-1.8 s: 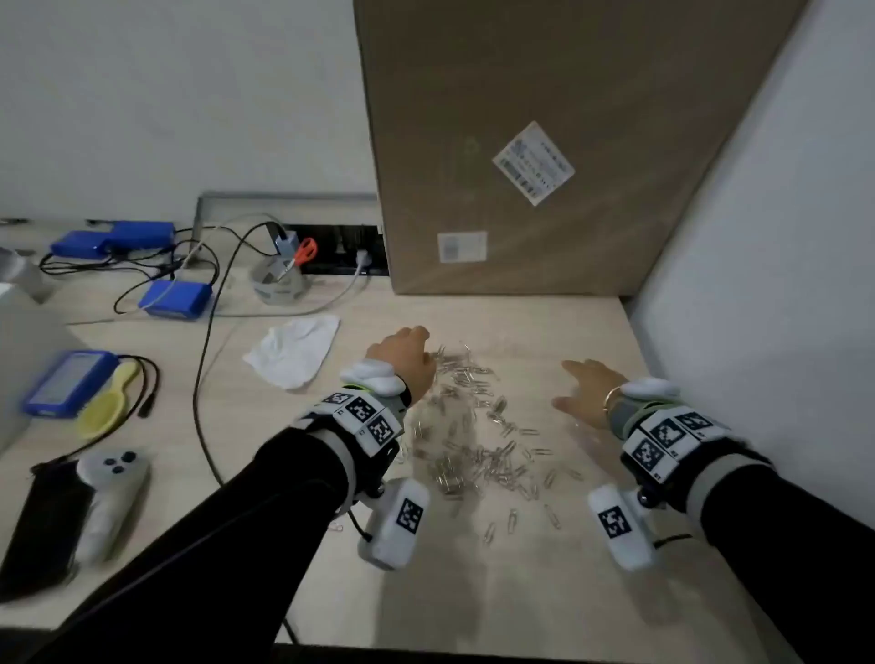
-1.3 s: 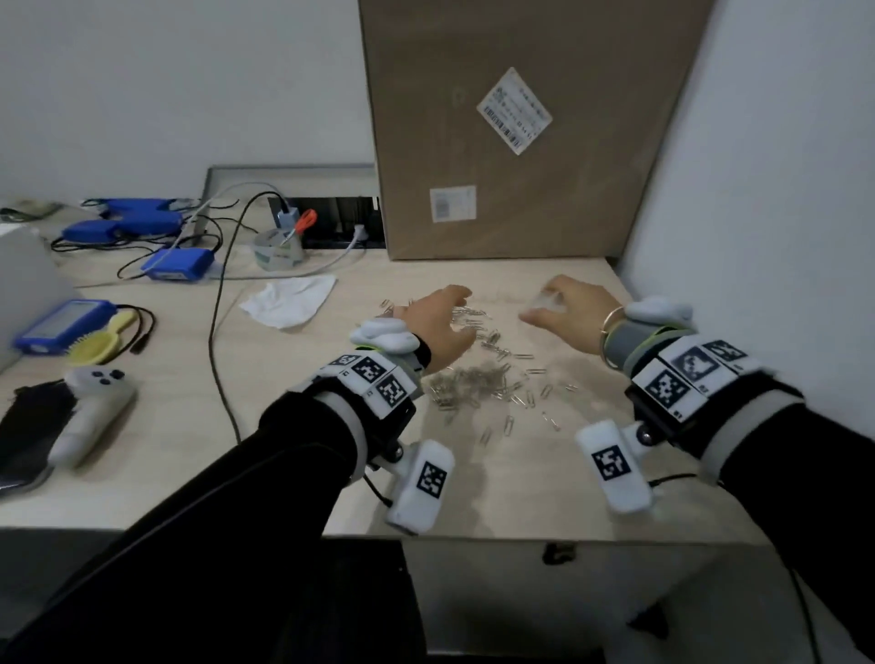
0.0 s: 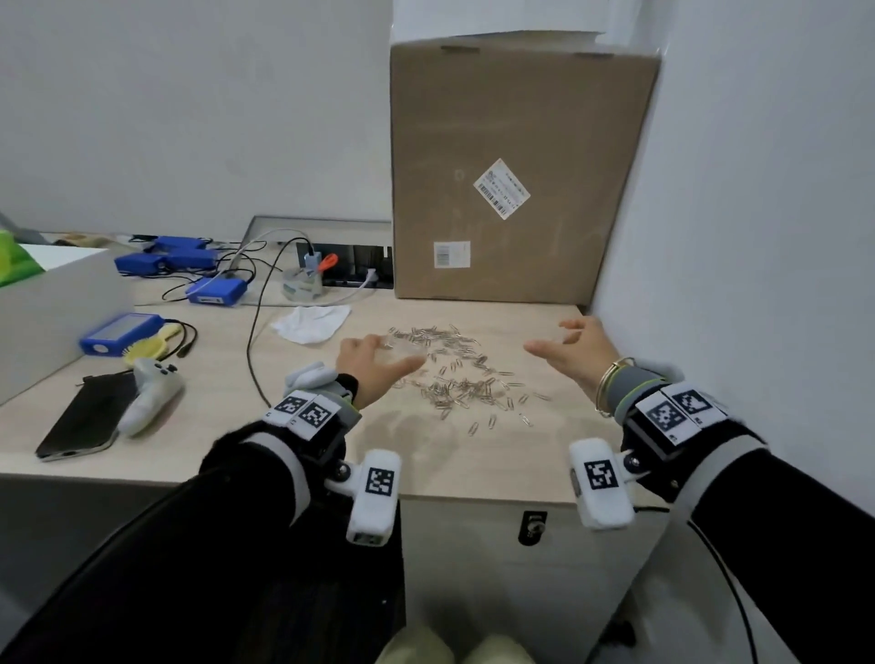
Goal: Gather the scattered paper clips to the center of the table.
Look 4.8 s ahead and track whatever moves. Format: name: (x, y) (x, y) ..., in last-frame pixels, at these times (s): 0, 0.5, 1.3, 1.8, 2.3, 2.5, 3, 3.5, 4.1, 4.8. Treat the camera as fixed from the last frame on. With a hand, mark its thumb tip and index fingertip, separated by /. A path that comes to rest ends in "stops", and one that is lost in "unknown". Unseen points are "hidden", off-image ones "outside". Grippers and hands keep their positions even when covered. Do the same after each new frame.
transparent plastic cup: (398, 353) (315, 352) (312, 357) stops
small clear plastic lid: (565, 337) (569, 363) hidden hidden hidden hidden hidden hidden (565, 371) (565, 371)
left hand: (423, 356)/(382, 340) (336, 366)/(294, 352) (420, 324)/(391, 315) (440, 353)/(430, 367) (409, 316)/(399, 317) (421, 317)/(416, 326) (444, 341)/(437, 361) (420, 363)/(412, 376) (386, 389)/(365, 407) (396, 360)/(388, 373)
right hand: (519, 345)/(558, 324) (546, 378)/(564, 358) (476, 336)/(484, 324) (444, 361)/(448, 357) (450, 322)/(453, 313) (438, 330)/(440, 327) (462, 359)/(442, 361) (516, 379)/(487, 372) (526, 416)/(535, 407) (531, 389)/(536, 380)

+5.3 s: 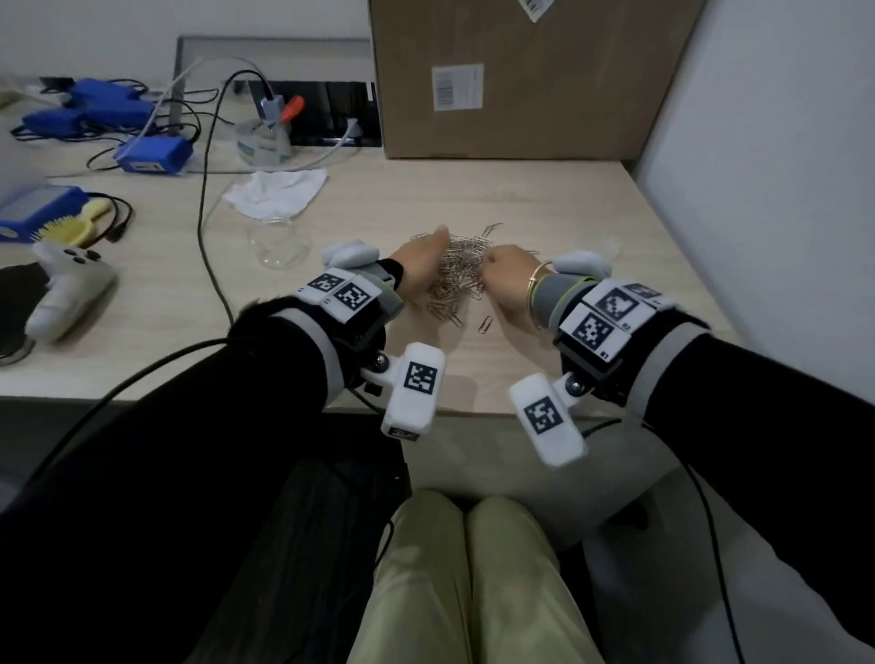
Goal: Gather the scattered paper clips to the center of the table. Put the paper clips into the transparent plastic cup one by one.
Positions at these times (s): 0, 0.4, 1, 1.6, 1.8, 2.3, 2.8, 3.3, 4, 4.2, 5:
transparent plastic cup: (278, 242) (278, 242) (278, 242) (278, 242) (278, 242) (331, 231) (385, 220) (440, 209) (440, 214) (441, 212) (434, 219)
left hand: (448, 228)/(435, 249) (430, 209)/(419, 238) (455, 204)/(449, 232) (469, 278)/(464, 309) (476, 297)/(475, 316) (325, 230)/(308, 209) (311, 232)/(258, 230) (458, 210)/(426, 194) (459, 208)/(430, 189) (459, 210)/(432, 191) (457, 225)/(425, 197)
right hand: (485, 270)/(483, 278) (501, 250)/(506, 252) (485, 233)/(485, 242) (497, 292)/(498, 311) (480, 294)/(481, 317) (493, 245)/(494, 255) (472, 264)/(479, 248) (466, 273)/(472, 260) (464, 256)/(469, 247) (459, 264)/(462, 245) (485, 229)/(484, 225)

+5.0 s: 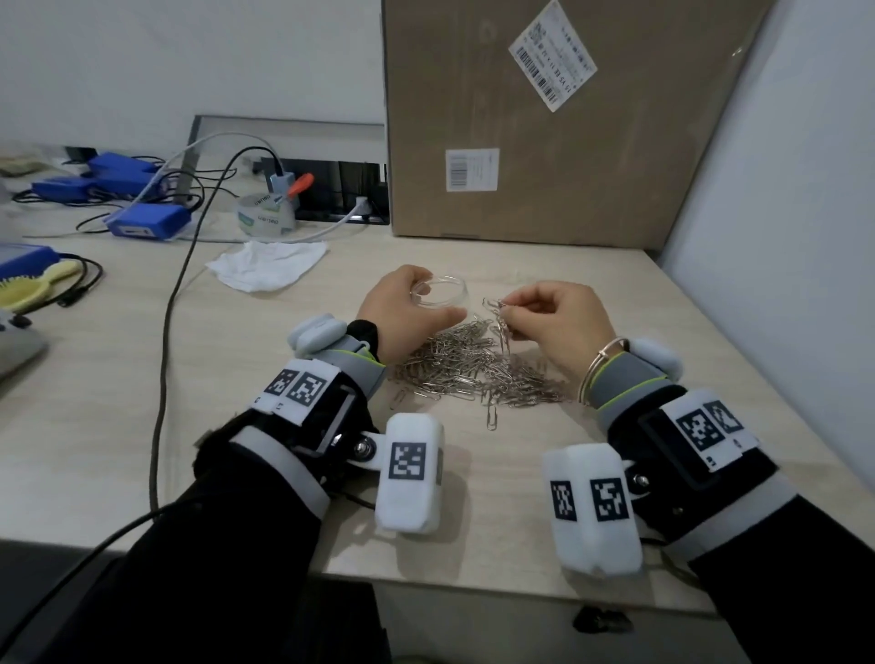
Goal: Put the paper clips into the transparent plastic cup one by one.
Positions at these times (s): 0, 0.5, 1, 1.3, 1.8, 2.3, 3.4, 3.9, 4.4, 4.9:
transparent plastic cup: (440, 298) (478, 326) (481, 320) (441, 293) (439, 295) (473, 323) (421, 291) (420, 293) (468, 318) (412, 293)
left hand: (467, 307)/(430, 273) (504, 345)/(490, 295) (500, 338)/(491, 293) (467, 306)/(434, 265) (463, 305)/(429, 270) (492, 338)/(478, 289) (441, 298)/(402, 270) (444, 303)/(404, 271) (494, 334)/(486, 295) (436, 299)/(398, 270)
right hand: (501, 313)/(500, 308) (491, 296)/(487, 289) (488, 299)/(473, 292) (483, 304)/(486, 300) (467, 362)/(467, 348) (492, 287)/(495, 276) (456, 344)/(443, 342) (467, 312)/(465, 311) (470, 290)/(463, 289) (437, 362)/(447, 324)

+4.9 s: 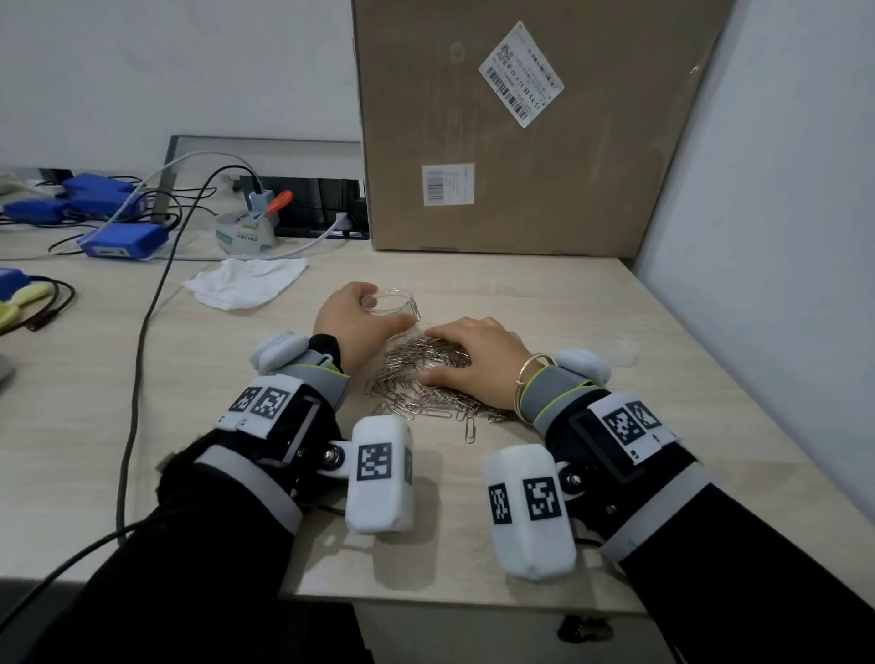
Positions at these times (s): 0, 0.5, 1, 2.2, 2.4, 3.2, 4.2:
transparent plastic cup: (390, 307) (397, 317) (424, 331) (429, 329) (439, 339) (420, 326) (406, 322)
left hand: (414, 312)/(376, 284) (421, 323)/(387, 291) (447, 341)/(418, 294) (454, 341)/(426, 295) (463, 349)/(439, 302) (446, 336)/(415, 296) (431, 329)/(396, 290)
right hand: (416, 374)/(425, 336) (443, 351)/(437, 347) (467, 287)/(465, 277) (450, 306)/(462, 317) (449, 300)/(449, 312) (462, 383)/(467, 365) (441, 361)/(453, 332)

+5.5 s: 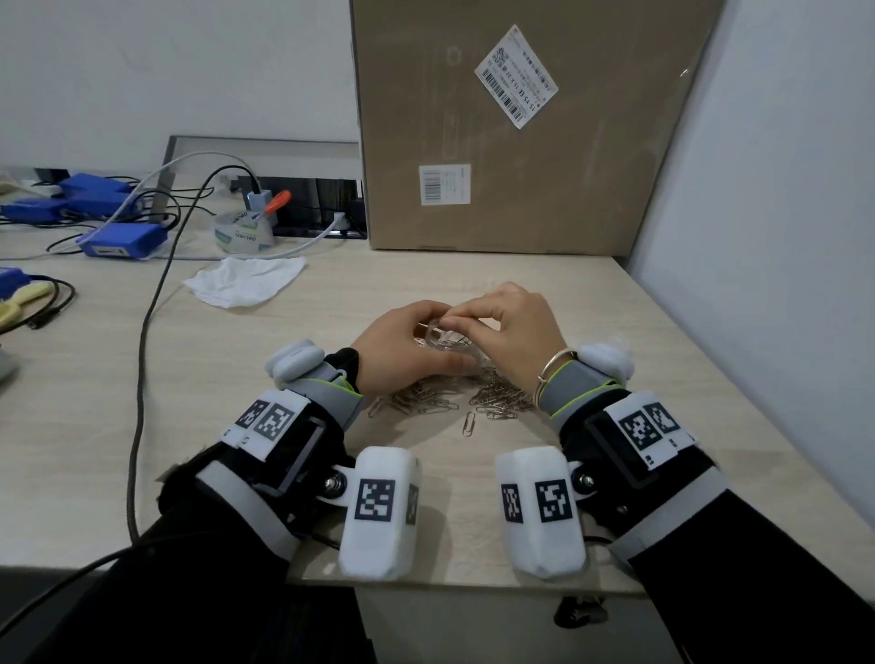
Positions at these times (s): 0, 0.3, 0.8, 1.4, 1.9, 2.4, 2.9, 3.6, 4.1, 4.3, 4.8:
transparent plastic cup: (446, 341) (418, 322) (421, 326) (434, 331) (447, 337) (335, 318) (315, 321) stops
pile of metal paper clips: (451, 393) (451, 393) (451, 393) (451, 393) (451, 393) (451, 393) (449, 374) (449, 376) (446, 383) (445, 382) (443, 371)
left hand: (478, 361)/(466, 318) (444, 330)/(417, 291) (445, 334)/(417, 295) (462, 345)/(434, 299) (479, 355)/(464, 309) (360, 318)/(305, 290) (435, 302)/(422, 305) (450, 290)/(459, 317) (398, 287)/(431, 313) (403, 323)/(396, 386) (417, 327)/(436, 375)
right hand: (444, 318)/(439, 317) (476, 292)/(484, 305) (483, 393)/(490, 371) (486, 306)/(485, 294) (464, 306)/(455, 297) (541, 297)/(514, 320) (494, 312)/(500, 310) (457, 297)/(452, 310) (509, 286)/(470, 329) (491, 319)/(489, 385) (472, 313)/(457, 363)

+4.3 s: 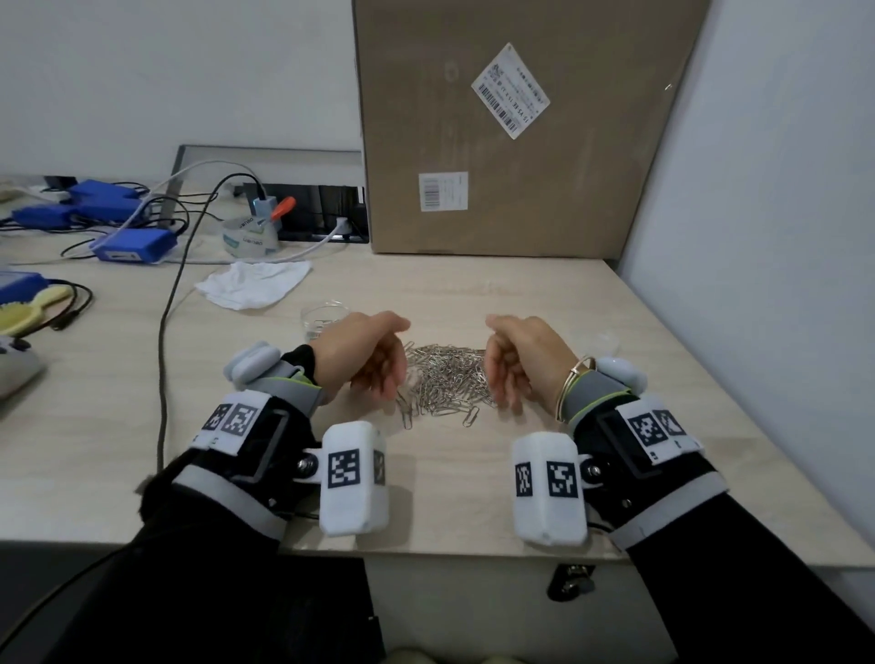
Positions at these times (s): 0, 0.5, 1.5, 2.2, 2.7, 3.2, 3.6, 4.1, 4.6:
transparent plastic cup: (324, 319) (324, 319) (383, 313) (428, 334) (427, 330) (403, 320) (404, 325) (433, 338) (422, 326)
left hand: (407, 323)/(401, 381) (420, 327)/(438, 371) (407, 319)/(367, 290) (455, 348)/(425, 295) (452, 345)/(421, 291) (429, 328)/(388, 289) (428, 332)/(389, 291) (457, 358)/(431, 293) (446, 341)/(414, 287)
right hand: (488, 319)/(486, 380) (471, 314)/(457, 360) (455, 363)/(460, 356) (466, 298)/(466, 291) (456, 299)/(442, 297) (439, 364)/(437, 356) (458, 344)/(450, 341) (459, 306)/(455, 300) (468, 297)/(456, 297)

